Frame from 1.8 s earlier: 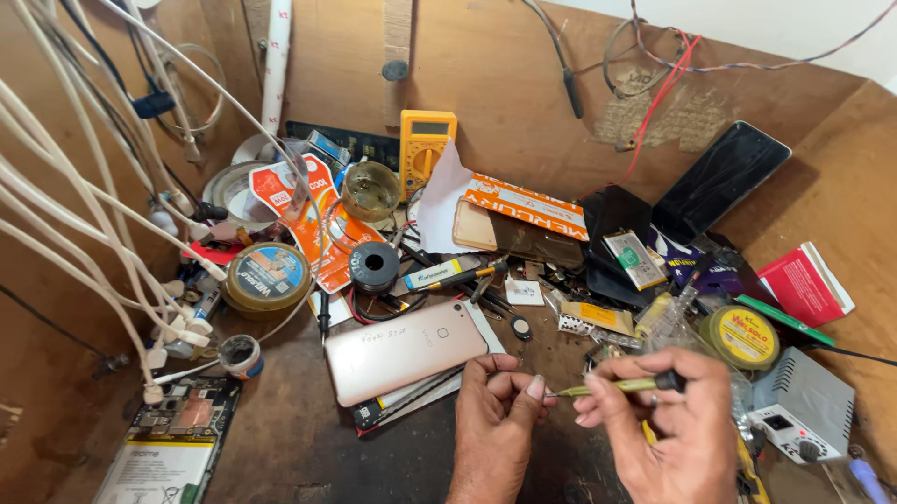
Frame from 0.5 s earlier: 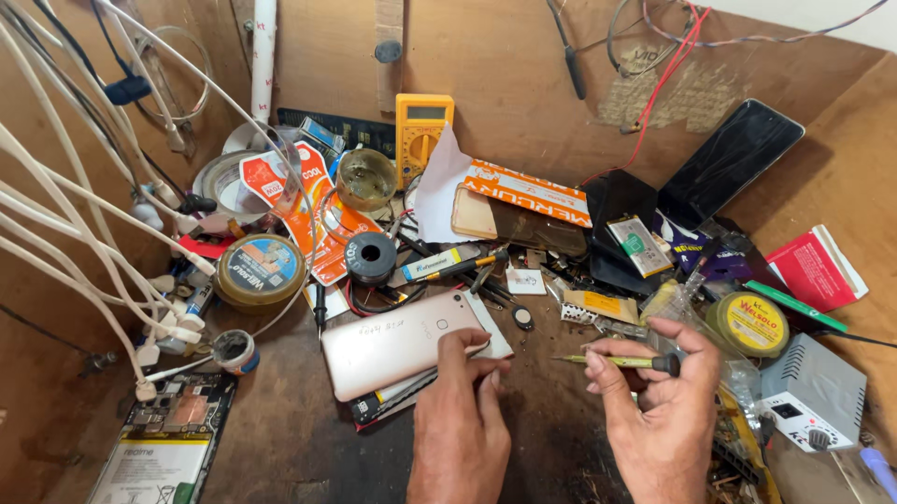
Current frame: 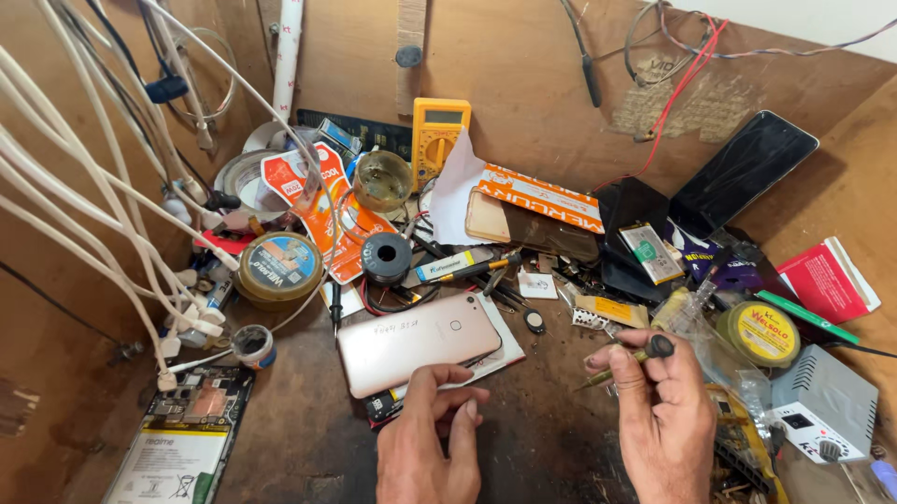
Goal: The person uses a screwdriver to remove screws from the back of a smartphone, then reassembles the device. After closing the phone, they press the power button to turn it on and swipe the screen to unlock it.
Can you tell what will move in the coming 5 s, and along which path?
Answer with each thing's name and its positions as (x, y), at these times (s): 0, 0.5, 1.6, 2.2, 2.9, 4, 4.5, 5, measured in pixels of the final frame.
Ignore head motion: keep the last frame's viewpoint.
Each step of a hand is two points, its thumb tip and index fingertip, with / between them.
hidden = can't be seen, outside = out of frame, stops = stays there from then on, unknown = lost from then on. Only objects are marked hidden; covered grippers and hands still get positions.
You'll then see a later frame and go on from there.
yellow precision screwdriver with black cap: (624, 364) (570, 338) (604, 341) (573, 345) (625, 358) (599, 396) (669, 365) (659, 380)
left hand: (463, 406)/(461, 370) (474, 413)/(462, 382) (479, 414)/(466, 387) (483, 420)/(470, 391) (521, 402)/(520, 379) (553, 369)/(535, 363) (551, 359)/(530, 364) (550, 356)/(530, 362)
right hand: (619, 355)/(624, 341) (546, 341)/(559, 328) (568, 351)/(568, 341) (548, 350)/(568, 346) (606, 358)/(597, 372) (581, 370)/(581, 366) (647, 349)/(628, 346) (643, 378)/(722, 353)

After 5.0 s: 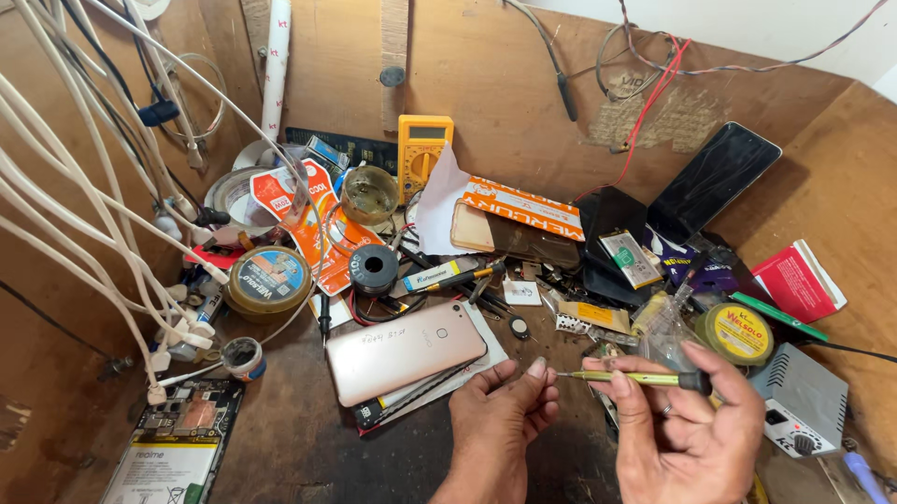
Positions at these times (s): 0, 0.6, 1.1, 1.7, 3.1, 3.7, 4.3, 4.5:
yellow precision screwdriver with black cap: (638, 378) (628, 382) (625, 385) (625, 379) (606, 379) (559, 360) (541, 347) (534, 340)
rose-gold phone back cover: (405, 353) (405, 353) (405, 353) (405, 353) (405, 353) (417, 347) (416, 333) (414, 330)
left hand: (536, 359)/(517, 366) (537, 359)/(516, 366) (535, 362)/(517, 366) (536, 369)/(519, 368) (460, 375)/(449, 334) (416, 386)/(410, 341) (405, 358)/(402, 332) (400, 351)/(399, 329)
right hand: (623, 377)/(695, 350) (610, 384)/(681, 357) (599, 378)/(660, 365) (601, 372)/(658, 352) (603, 372)/(636, 362) (552, 353)/(589, 327) (524, 349)/(567, 308) (518, 342)/(561, 301)

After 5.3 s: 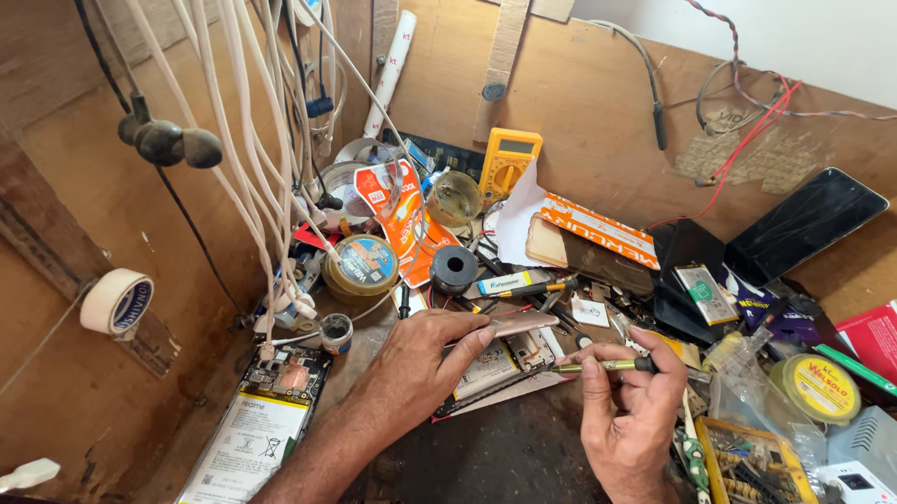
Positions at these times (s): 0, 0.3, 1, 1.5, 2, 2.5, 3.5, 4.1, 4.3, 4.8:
yellow precision screwdriver with black cap: (605, 365) (602, 367) (596, 367) (594, 366) (587, 363) (565, 355) (566, 345) stops
right hand: (588, 364)/(635, 334) (586, 367)/(632, 335) (582, 367)/(627, 333) (581, 367)/(625, 333) (573, 363)/(611, 327) (551, 357)/(576, 327) (548, 355)/(563, 318) (548, 351)/(563, 317) (545, 348)/(577, 323) (556, 353)/(564, 323)

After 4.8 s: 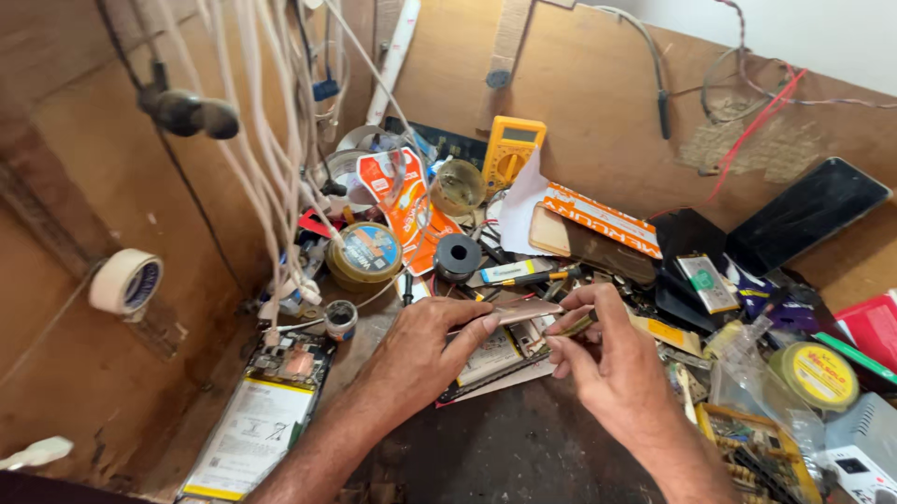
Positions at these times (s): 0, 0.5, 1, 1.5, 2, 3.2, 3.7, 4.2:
yellow precision screwdriver with black cap: (573, 328) (569, 326) (584, 360) (553, 381) (551, 381) (634, 358) (645, 363) (638, 359)
rose-gold phone back cover: (502, 314) (500, 312) (501, 314) (501, 313) (502, 314) (501, 320) (504, 332) (499, 339)
left hand: (491, 322)/(485, 313) (490, 320)/(486, 311) (492, 321)/(486, 310) (491, 322)/(486, 311) (491, 322)/(486, 311) (490, 327)/(484, 315) (499, 367)/(494, 331) (501, 388)/(484, 306)
right hand: (559, 338)/(567, 308) (545, 335)/(574, 310) (578, 366)/(584, 336) (561, 390)/(562, 353) (560, 390)/(551, 352) (613, 362)/(628, 338) (615, 366)/(630, 343) (609, 365)/(620, 350)

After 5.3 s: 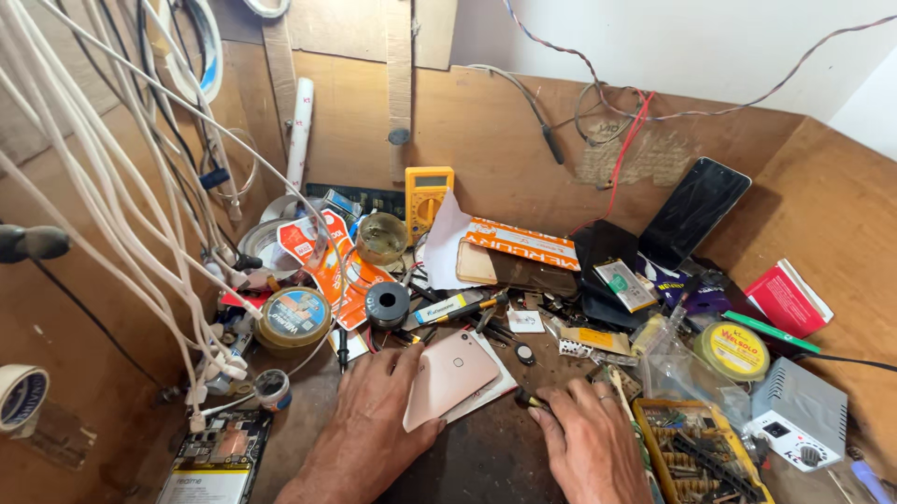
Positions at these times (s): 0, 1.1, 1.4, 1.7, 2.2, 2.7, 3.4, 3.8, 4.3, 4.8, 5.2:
yellow precision screwdriver with black cap: (538, 403) (551, 428) stops
rose-gold phone back cover: (442, 377) (444, 378) (444, 380) (444, 380) (445, 377) (439, 380) (442, 396) (442, 404) (445, 362) (447, 361) (445, 353)
smartphone body with black screen: hidden hidden hidden hidden hidden hidden (438, 405) (438, 411) (445, 371) (430, 371) (430, 360)
green and white toothbrush: hidden (624, 411) (631, 426) (635, 418) (633, 408) (632, 432) (632, 432) (632, 432) (632, 432) (632, 432) hidden
left hand: (433, 424)/(419, 339) (429, 428)/(420, 338) (430, 429)/(422, 337) (431, 432)/(422, 339) (437, 430)/(424, 333) (444, 416)/(400, 368) (449, 424)/(405, 359) (449, 400)/(428, 380) (421, 330)/(442, 329) (371, 327)/(446, 308) (377, 328)/(439, 306)
right hand: (541, 415)/(545, 386) (615, 399)/(627, 394) (602, 424)/(619, 409) (610, 409)/(629, 406) (619, 402)/(633, 401) (540, 417)/(548, 411) (511, 434)/(517, 420) (512, 432)/(519, 418) (513, 396)/(521, 376) (455, 395)/(478, 347) (449, 400)/(457, 348)

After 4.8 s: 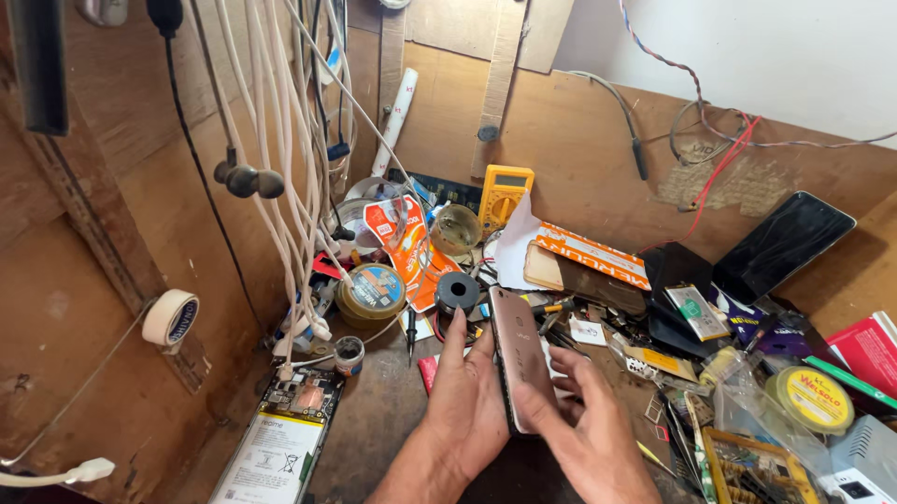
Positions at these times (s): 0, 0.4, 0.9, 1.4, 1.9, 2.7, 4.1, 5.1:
left hand: (457, 311)/(528, 307) (460, 313)/(518, 304) (464, 316)/(518, 307) (469, 319)/(519, 309) (474, 325)/(522, 316) (514, 359)/(523, 337) (512, 352)/(518, 333) (503, 337)/(523, 342)
right hand: (525, 393)/(548, 351) (517, 396)/(528, 348) (526, 388)/(536, 342) (519, 396)/(531, 347) (513, 406)/(522, 349) (545, 422)/(533, 384) (575, 410)/(541, 423) (560, 425)/(549, 375)

